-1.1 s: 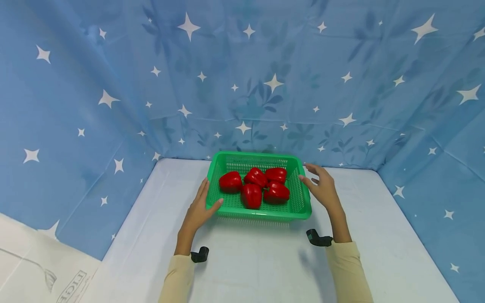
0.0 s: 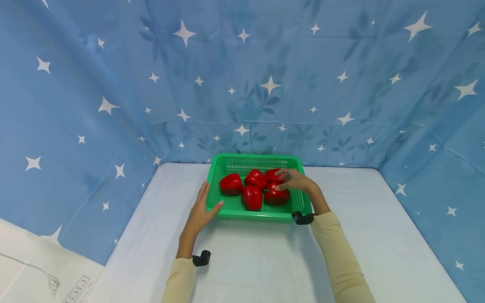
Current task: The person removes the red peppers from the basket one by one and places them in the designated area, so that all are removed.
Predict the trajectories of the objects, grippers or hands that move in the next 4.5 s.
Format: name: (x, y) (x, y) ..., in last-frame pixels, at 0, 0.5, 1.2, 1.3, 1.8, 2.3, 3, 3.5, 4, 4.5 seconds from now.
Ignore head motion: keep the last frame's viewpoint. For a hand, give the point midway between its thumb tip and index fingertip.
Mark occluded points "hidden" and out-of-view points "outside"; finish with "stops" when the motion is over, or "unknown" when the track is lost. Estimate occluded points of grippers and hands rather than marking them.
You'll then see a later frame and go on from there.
red bell pepper: (277, 194) (276, 194) (276, 195) (276, 194) (276, 195) (276, 196) (277, 196) (278, 193) (278, 185) (285, 170)
right hand: (279, 182) (278, 186) (277, 190) (277, 190) (276, 192) (276, 193) (278, 192) (279, 188) (279, 180) (290, 168)

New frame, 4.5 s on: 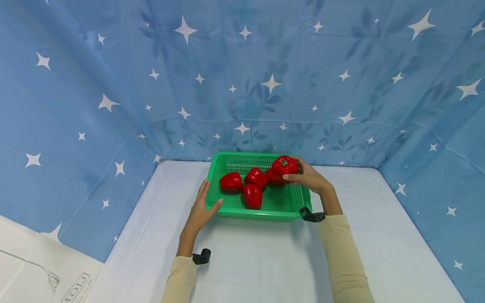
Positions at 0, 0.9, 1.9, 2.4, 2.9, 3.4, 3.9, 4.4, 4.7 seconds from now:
red bell pepper: (286, 169) (323, 169) (324, 184) stops
right hand: (290, 167) (329, 167) (332, 185) (331, 185) (331, 186) (332, 186) (337, 186) (345, 174) (344, 162)

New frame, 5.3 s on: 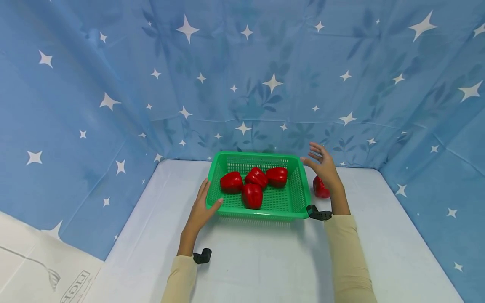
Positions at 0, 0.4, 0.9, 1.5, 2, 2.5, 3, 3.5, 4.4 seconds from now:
right hand: (311, 150) (290, 158) (283, 167) (282, 170) (282, 172) (282, 174) (281, 175) (282, 175) (285, 170)

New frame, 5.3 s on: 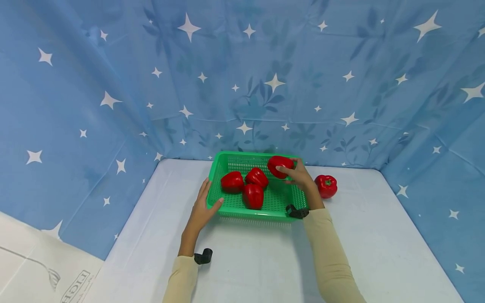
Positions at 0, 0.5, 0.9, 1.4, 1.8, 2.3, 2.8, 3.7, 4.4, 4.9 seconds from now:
red bell pepper: (280, 167) (283, 163) (288, 161) (297, 158) (305, 155) (327, 151) (352, 160) (350, 188) stops
right hand: (288, 162) (292, 157) (296, 156) (302, 151) (311, 149) (335, 147) (361, 158) (360, 186) (354, 188) (354, 188)

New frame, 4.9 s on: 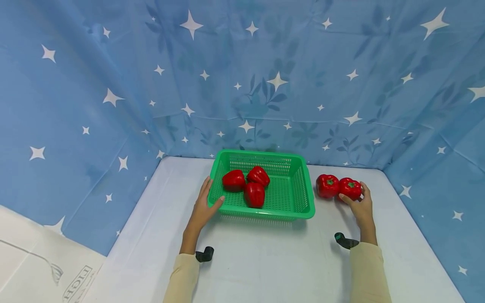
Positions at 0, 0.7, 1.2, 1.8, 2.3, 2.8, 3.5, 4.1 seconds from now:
right hand: (356, 188) (357, 191) (360, 191) (373, 184) (366, 164) (334, 149) (296, 155) (277, 166)

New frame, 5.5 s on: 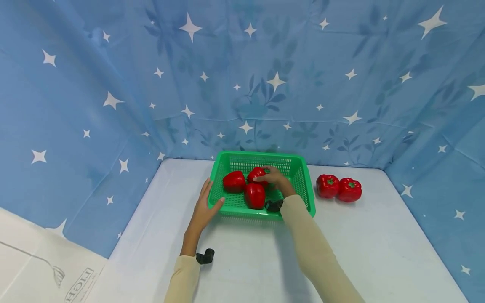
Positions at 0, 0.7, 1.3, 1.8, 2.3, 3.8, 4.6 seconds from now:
red bell pepper: (258, 177) (258, 176) (264, 176) (266, 176) (266, 174) (279, 164) (296, 167)
right hand: (260, 174) (261, 174) (267, 172) (270, 172) (271, 170) (283, 161) (302, 164)

